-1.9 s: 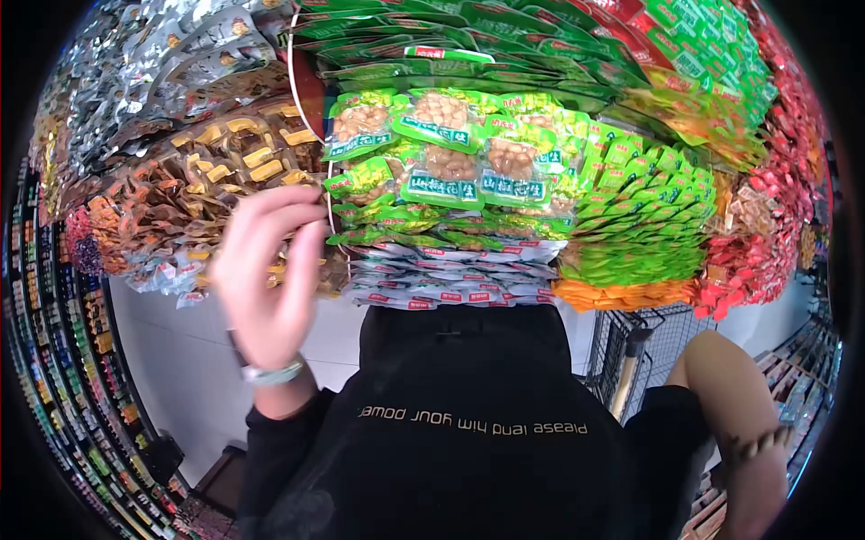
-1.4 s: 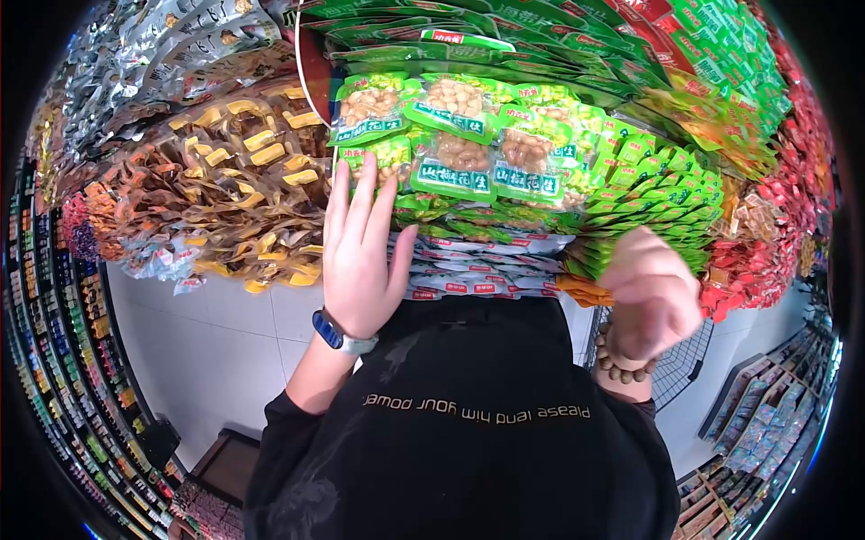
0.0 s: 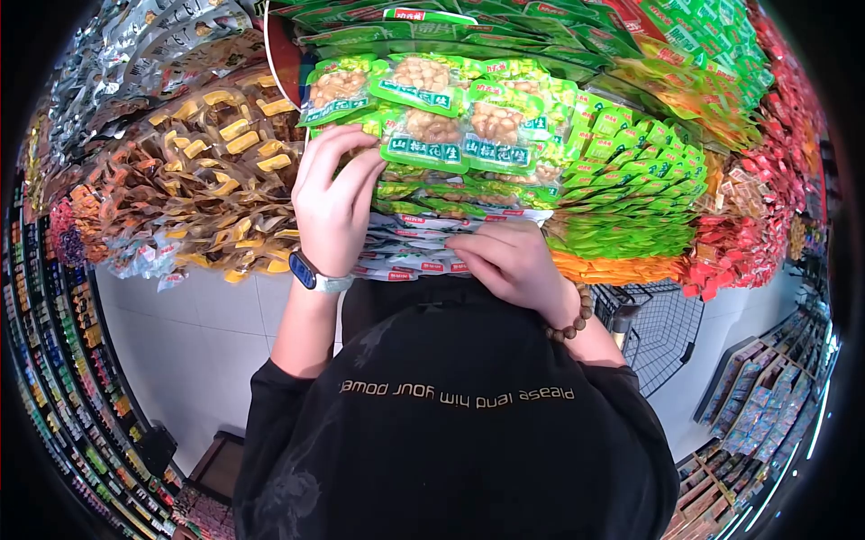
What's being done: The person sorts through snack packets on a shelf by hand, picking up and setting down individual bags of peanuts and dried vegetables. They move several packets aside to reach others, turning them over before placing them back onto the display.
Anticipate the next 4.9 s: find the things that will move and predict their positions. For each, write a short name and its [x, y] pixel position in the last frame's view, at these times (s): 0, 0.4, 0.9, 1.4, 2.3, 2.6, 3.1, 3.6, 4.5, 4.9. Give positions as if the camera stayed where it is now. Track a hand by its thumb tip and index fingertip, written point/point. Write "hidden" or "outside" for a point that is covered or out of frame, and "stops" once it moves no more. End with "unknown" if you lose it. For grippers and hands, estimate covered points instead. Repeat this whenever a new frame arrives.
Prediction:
green peanut packet: [496, 132] [496, 132] [498, 131] [518, 146] [514, 153] [517, 156] [505, 160] [505, 164] [502, 174] [502, 174]
green peanut packet: [426, 135] [426, 135] [426, 135] [426, 135] [426, 135] [426, 135] [426, 135] [426, 135] [431, 136] [446, 134]
left hand: [379, 167]/[375, 156] [368, 156]/[369, 143] [373, 174]/[376, 154] [388, 199]/[391, 174] [388, 194]/[376, 155] [400, 201]/[404, 157] [403, 202]/[406, 153] [396, 194]/[401, 150] [401, 200]/[409, 159] [412, 201]/[421, 159]
right hand: [463, 256]/[454, 246] [470, 239]/[464, 224] [526, 177]/[549, 138] [547, 171]/[560, 132] [518, 179]/[525, 160] [534, 177]/[537, 154] [508, 181]/[511, 158] [517, 168]/[532, 157] [480, 175]/[479, 135] [505, 170]/[494, 123]

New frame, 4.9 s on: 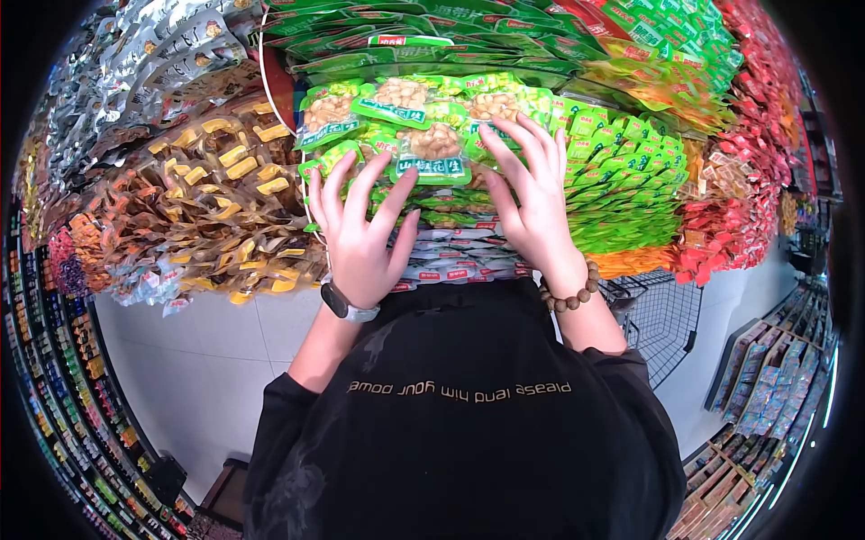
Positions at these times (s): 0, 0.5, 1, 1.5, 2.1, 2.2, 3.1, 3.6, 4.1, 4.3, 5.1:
green peanut packet: [432, 148] [455, 141] [462, 136] [468, 137] [467, 135] [468, 135] hidden hidden hidden hidden hidden
green peanut packet: [399, 99] [399, 99] [399, 99] [399, 99] [399, 124] [399, 125] [395, 132] [411, 149] [397, 166] stops
left hand: [406, 213]/[412, 173] [418, 196]/[437, 169] [434, 195]/[446, 164] [370, 146]/[376, 111] [374, 171]/[382, 157] [373, 175]/[381, 159] [343, 171]/[351, 147] [327, 166]/[319, 143] [348, 165]/[341, 127] [348, 171]/[338, 134] [347, 159]/[343, 132]
right hand: [489, 178]/[476, 135] [500, 171]/[497, 124] [501, 174]/[503, 142] [503, 182]/[510, 143] [488, 194]/[488, 161] [487, 194]/[487, 161] [419, 162]/[394, 130] [437, 156]/[426, 123] [381, 143]/[358, 122] [378, 138]/[360, 122] [370, 128]/[356, 103]

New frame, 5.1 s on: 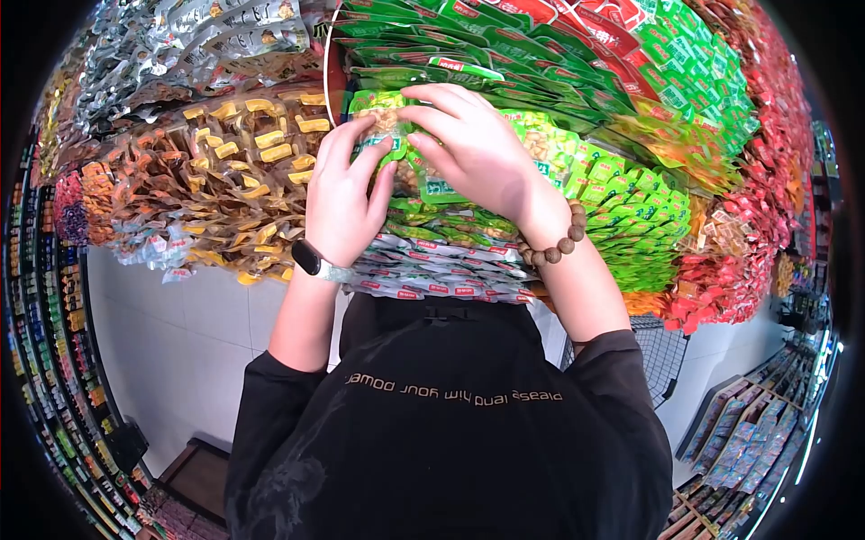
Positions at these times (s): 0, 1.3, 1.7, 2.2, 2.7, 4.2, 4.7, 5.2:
green peanut packet: [441, 180] [441, 180] [441, 180] [457, 167] [451, 171] stops
green peanut packet: hidden hidden hidden hidden hidden hidden [471, 238] [518, 256]
left hand: [386, 166]/[387, 140] [379, 164]/[376, 117] [380, 179]/[374, 134] [429, 207]/[439, 156] [403, 213]/[393, 170] [434, 248]/[430, 230] [422, 253]/[424, 238] [436, 270]/[445, 254]
right hand: [415, 142]/[407, 115] [398, 134]/[394, 91] [506, 183]/[510, 143] [494, 228]/[499, 196] [502, 238]/[504, 216] [528, 329]/[526, 323] [488, 254]/[488, 241] [551, 266]/[556, 255]

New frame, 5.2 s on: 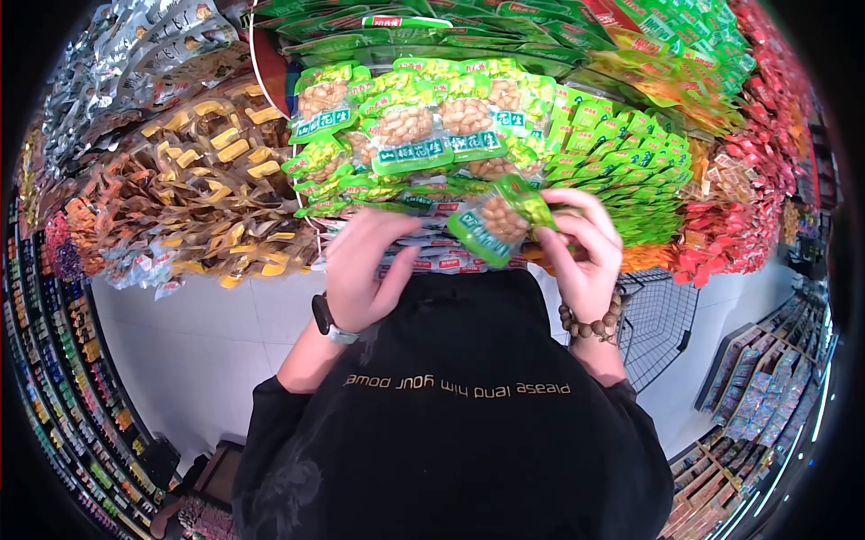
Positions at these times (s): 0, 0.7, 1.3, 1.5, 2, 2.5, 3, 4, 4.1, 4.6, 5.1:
green peanut packet: [499, 220] [459, 248] [372, 85] [377, 84] [391, 90] [375, 88] stops
green peanut packet: hidden hidden hidden hidden hidden [396, 206] [390, 216] [427, 228] [440, 199] [449, 86] [445, 87]
left hand: [408, 246]/[414, 228] [437, 275]/[445, 234] [360, 114]/[357, 63] [361, 100]/[360, 62] [364, 110]/[368, 78] [317, 208]/[313, 196] [362, 234]/[350, 202] [392, 248]/[376, 210] [382, 240]/[367, 200] [326, 220]/[320, 212] [328, 229]/[320, 223]
right hand: [538, 228]/[542, 214] [492, 226]/[486, 229] [422, 174]/[411, 126] [431, 178]/[425, 139] [445, 255]/[434, 242] [432, 244]/[415, 223] [436, 255]/[417, 241] [457, 256]/[449, 207] [470, 225]/[472, 179] [474, 109]/[482, 74] [478, 107]/[483, 78]

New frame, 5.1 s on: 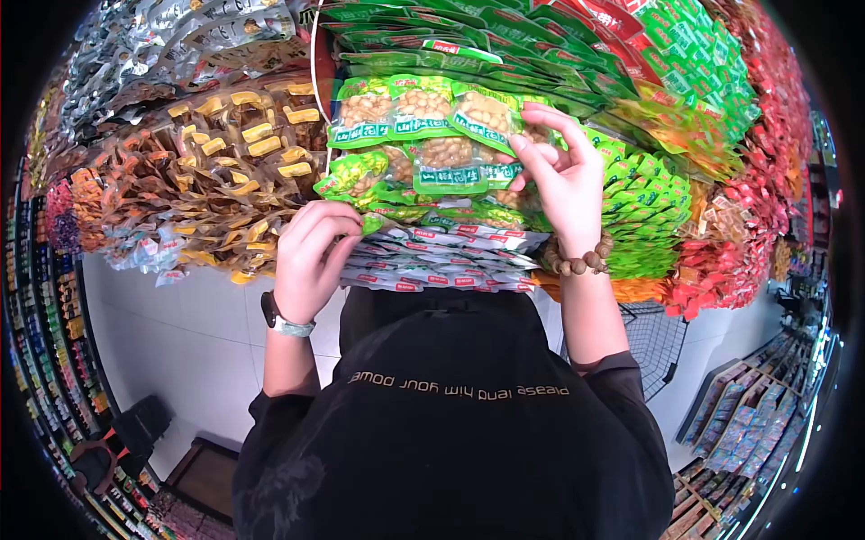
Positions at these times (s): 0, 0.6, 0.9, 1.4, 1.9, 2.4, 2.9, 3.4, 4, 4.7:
green peanut packet: [365, 223] [423, 257] [464, 258] [471, 252] [470, 247] [469, 243] [467, 252] [466, 251] [463, 254] [461, 256]
green peanut packet: [354, 175] [354, 175] [354, 175] [368, 166] [378, 172] [380, 173] [378, 170] [390, 172] [385, 173] [379, 179]
left hand: [357, 238]/[352, 231] [404, 265]/[397, 249] [364, 221]/[360, 191] [386, 225]/[390, 185] [381, 218]/[386, 199] [390, 203]/[395, 193] [381, 198]/[387, 188] [404, 206]/[404, 195] [421, 201]/[405, 186] [349, 188]/[356, 175]
right hand: [514, 140]/[521, 114] [431, 279]/[423, 235] [469, 269]/[478, 240] [476, 266]/[482, 233] [476, 265]/[478, 236] [476, 261]/[475, 230] [474, 265]/[472, 237] [477, 267]/[473, 236] [473, 269]/[472, 238] [474, 274]/[473, 242]

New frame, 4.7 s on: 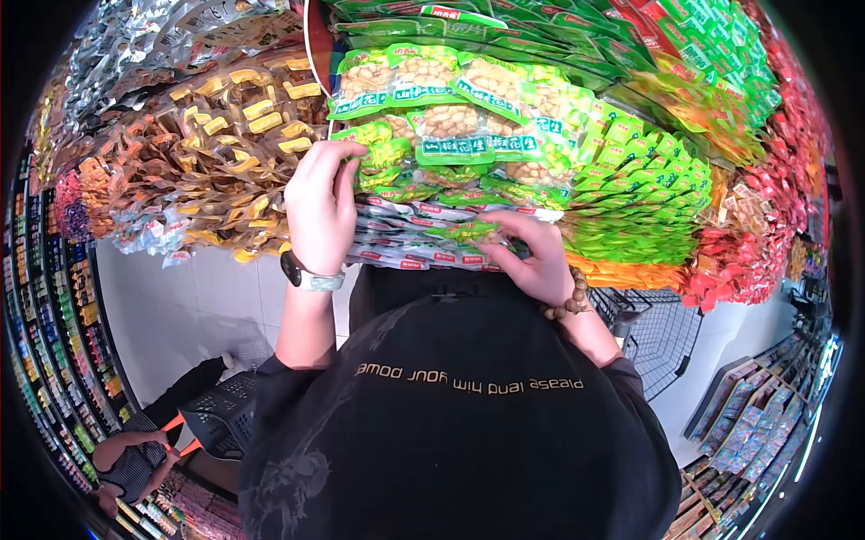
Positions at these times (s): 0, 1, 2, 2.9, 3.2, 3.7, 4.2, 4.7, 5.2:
green peanut packet: [468, 232] [472, 225] [488, 231] [519, 258] [510, 248] [501, 252] [340, 174] [353, 166] [357, 148]
left hand: [349, 161]/[357, 148] [379, 155]/[384, 136] [379, 160]/[367, 146] [507, 290]/[507, 225] [502, 276]/[499, 222] [490, 283]/[484, 236] [324, 202]/[306, 179] [333, 185]/[322, 158] [333, 175]/[325, 134]
right hand: [481, 251]/[481, 217] [480, 246]/[480, 212] [503, 254]/[492, 215] [543, 281]/[536, 211] [529, 270]/[529, 206] [521, 280]/[525, 212] [520, 279]/[515, 212] [519, 275]/[506, 222] [519, 274]/[503, 234]

